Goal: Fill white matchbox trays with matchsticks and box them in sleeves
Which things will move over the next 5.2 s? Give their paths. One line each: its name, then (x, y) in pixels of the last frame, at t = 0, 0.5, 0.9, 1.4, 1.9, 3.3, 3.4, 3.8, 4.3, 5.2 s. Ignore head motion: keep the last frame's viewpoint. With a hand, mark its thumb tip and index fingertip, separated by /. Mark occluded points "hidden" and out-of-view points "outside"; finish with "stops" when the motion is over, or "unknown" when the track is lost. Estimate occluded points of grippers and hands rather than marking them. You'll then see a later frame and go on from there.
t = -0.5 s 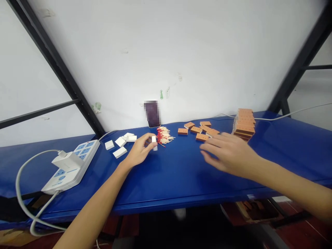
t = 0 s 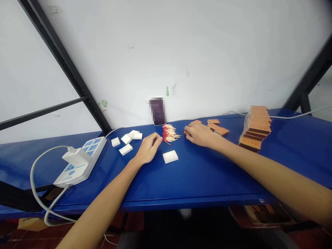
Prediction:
left hand: (162, 137)/(159, 144) (165, 140)/(162, 147) (165, 146)/(170, 144) (163, 147)/(163, 149) (163, 144)/(157, 150) (169, 145)/(168, 146) (170, 146)/(168, 147) (163, 144)/(166, 142) stops
right hand: (188, 133)/(187, 133) (179, 144)/(172, 142) (180, 142)/(177, 143) (186, 135)/(180, 133) (187, 136)/(189, 138) (176, 144)/(175, 147) (174, 146)/(174, 147) (177, 146)/(175, 146) (175, 145)/(171, 141) (176, 145)/(172, 143)

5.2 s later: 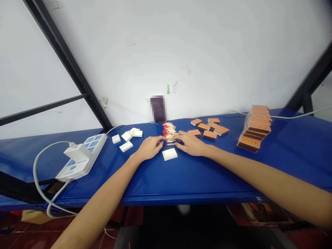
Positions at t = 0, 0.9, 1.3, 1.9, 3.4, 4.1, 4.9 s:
right hand: (175, 143)/(172, 141) (175, 143)/(170, 142) (177, 143)/(171, 144) (177, 143)/(168, 142) (177, 143)/(170, 140) (177, 141)/(170, 139) (178, 136)/(176, 135)

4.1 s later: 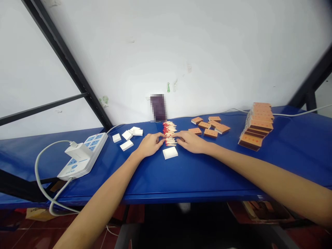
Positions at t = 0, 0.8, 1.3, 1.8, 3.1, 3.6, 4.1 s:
left hand: (164, 140)/(165, 138) (166, 140)/(167, 137) (166, 141)/(168, 138) (169, 142)/(173, 137) (165, 145)/(167, 149) (165, 146)/(171, 149) (166, 149)/(165, 145)
right hand: (178, 140)/(170, 138) (178, 135)/(176, 134) (179, 136)/(178, 138) (181, 136)/(181, 137) (185, 148)/(186, 150) (176, 147)/(178, 149) (182, 139)/(181, 138)

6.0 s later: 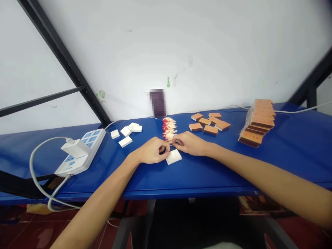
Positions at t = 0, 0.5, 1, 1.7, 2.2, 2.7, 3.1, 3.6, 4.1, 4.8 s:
left hand: (168, 155)/(166, 158) (164, 138)/(162, 140) (162, 137)/(153, 144) (163, 141)/(164, 141) (165, 145)/(164, 144) (164, 143)/(163, 144) (163, 143)/(163, 142) (163, 143)/(165, 141) (165, 144)/(165, 144) (167, 145)/(167, 147)
right hand: (176, 145)/(176, 147) (175, 145)/(175, 147) (176, 143)/(175, 145) (176, 144)/(172, 146) (176, 143)/(172, 145) (179, 143)/(174, 146) (179, 143)/(175, 145) (174, 147)/(175, 148) (180, 140)/(180, 141) (178, 139)/(179, 141)

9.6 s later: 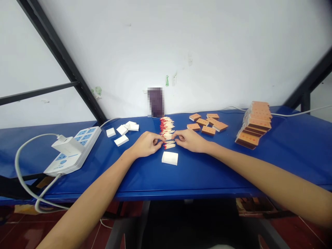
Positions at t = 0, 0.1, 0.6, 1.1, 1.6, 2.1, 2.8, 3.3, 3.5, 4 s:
left hand: (161, 143)/(166, 144) (161, 143)/(165, 144) (163, 144)/(167, 145) (167, 145)/(166, 145) stops
right hand: (178, 141)/(173, 141) (177, 141)/(173, 141) (175, 142)/(172, 143) (172, 145)/(171, 144) stops

